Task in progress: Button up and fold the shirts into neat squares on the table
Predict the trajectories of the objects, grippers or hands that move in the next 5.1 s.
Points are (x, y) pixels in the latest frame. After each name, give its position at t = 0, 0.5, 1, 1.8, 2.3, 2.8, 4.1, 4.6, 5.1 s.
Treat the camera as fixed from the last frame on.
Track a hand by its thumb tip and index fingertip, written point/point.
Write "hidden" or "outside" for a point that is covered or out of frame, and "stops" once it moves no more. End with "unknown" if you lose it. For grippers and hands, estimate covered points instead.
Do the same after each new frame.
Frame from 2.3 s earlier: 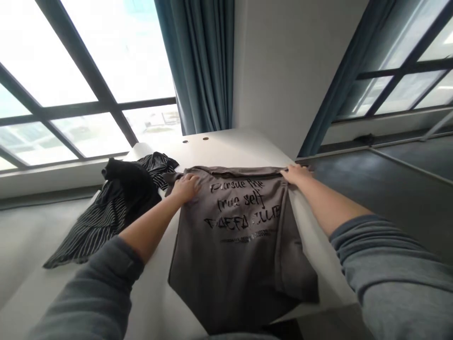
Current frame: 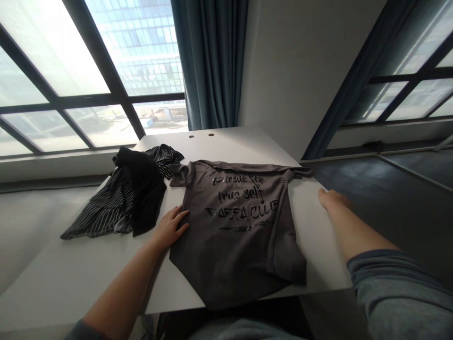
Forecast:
gray T-shirt with black lettering: (237, 222) (237, 222) (237, 222) (242, 224) (243, 225) (241, 228) (239, 227) (235, 234) (239, 225)
left hand: (187, 224)/(188, 211) (187, 225)/(188, 212) (185, 246)/(178, 240) (175, 266)/(170, 243) (193, 229)/(194, 221) (217, 174)/(214, 171) (175, 175)/(170, 174) unknown

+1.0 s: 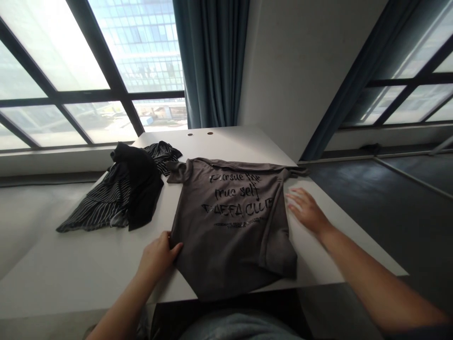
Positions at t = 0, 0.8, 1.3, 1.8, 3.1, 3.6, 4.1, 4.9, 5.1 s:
gray T-shirt with black lettering: (232, 218) (237, 220) (238, 221) (237, 225) (234, 224) (231, 231) (235, 222) (239, 222) (240, 221)
left hand: (180, 241)/(173, 235) (170, 259)/(165, 237) (189, 223)/(190, 217) (215, 172)/(212, 169) (173, 172)/(168, 171) unknown

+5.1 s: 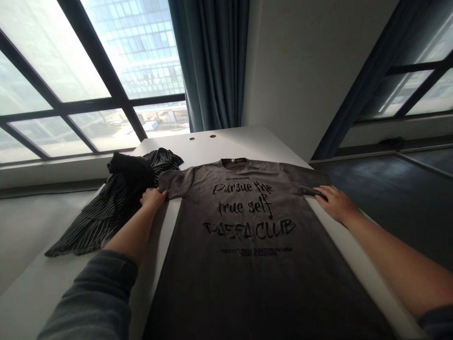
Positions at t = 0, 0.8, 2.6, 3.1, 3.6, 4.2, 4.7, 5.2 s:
left hand: (167, 190)/(160, 193) (168, 180)/(164, 176) (174, 182)/(171, 173) (206, 196)/(211, 185) (203, 204)/(204, 193) (182, 228)/(183, 214) stops
right hand: (316, 195)/(313, 189) (317, 195)/(314, 189) (320, 185)/(330, 179) (318, 185)/(320, 180) (319, 184)/(322, 177) (310, 180)/(309, 166) (274, 187)/(267, 173) (262, 199)/(258, 188)

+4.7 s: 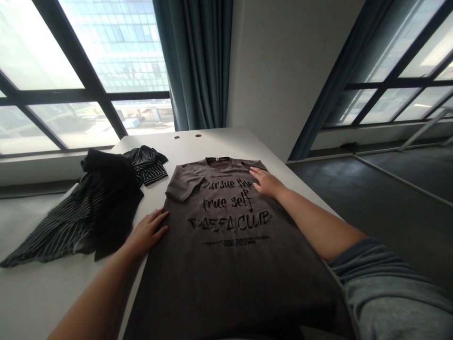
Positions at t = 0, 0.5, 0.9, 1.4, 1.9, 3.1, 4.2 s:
gray T-shirt with black lettering: (231, 230) (231, 230) (233, 230) (234, 230) (221, 231) (225, 234) (238, 234)
left hand: (167, 226)/(168, 213) (167, 227)/(168, 213) (167, 227)/(169, 213) (165, 242)/(163, 222) (137, 325)/(136, 329) (140, 339)/outside outside
right hand: (254, 183)/(248, 171) (244, 195)/(241, 185) (243, 178)/(242, 172) (242, 180)/(242, 174) (188, 178)/(188, 178) (180, 180)/(182, 178) (218, 179)/(217, 179)

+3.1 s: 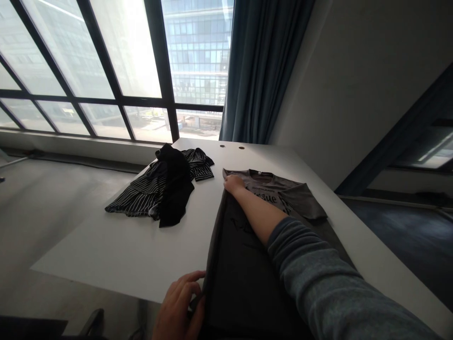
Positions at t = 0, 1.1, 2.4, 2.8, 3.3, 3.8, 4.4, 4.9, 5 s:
gray T-shirt with black lettering: (268, 242) (281, 247) (281, 241) (283, 243) (283, 243) (277, 242) (280, 243) (277, 242) (274, 241)
left hand: (197, 297)/(200, 300) (265, 332)/(273, 333) (262, 327)/(275, 290) (264, 327)/(276, 290) outside outside outside outside outside
right hand: (226, 182)/(226, 182) (261, 190)/(259, 190) (250, 200)/(254, 193) (260, 203)/(260, 196) (341, 221)/(336, 217) (305, 194)/(305, 190) (306, 192)/(302, 188) (298, 185)/(293, 177) (294, 184)/(288, 176)

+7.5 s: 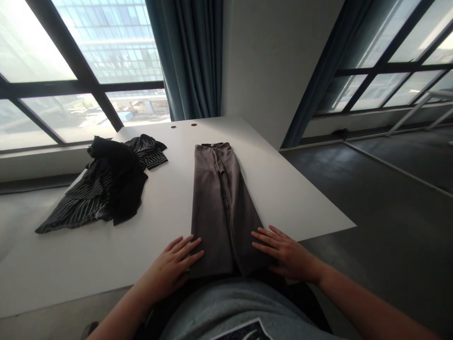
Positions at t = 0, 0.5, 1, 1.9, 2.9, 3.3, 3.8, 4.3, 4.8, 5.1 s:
left hand: (185, 271)/(204, 252) (186, 270)/(206, 254) (190, 274)/(207, 257) (230, 195)/(225, 194) (241, 215)/(242, 201) (243, 217)/(243, 201) stops
right hand: (270, 261)/(251, 245) (269, 250)/(252, 247) (265, 262)/(252, 248) (263, 258)/(250, 247) (225, 175)/(226, 174) (219, 172)/(219, 169) (217, 165)/(218, 163) (215, 151)/(219, 150) (214, 147)/(216, 148) (204, 152)/(207, 148)

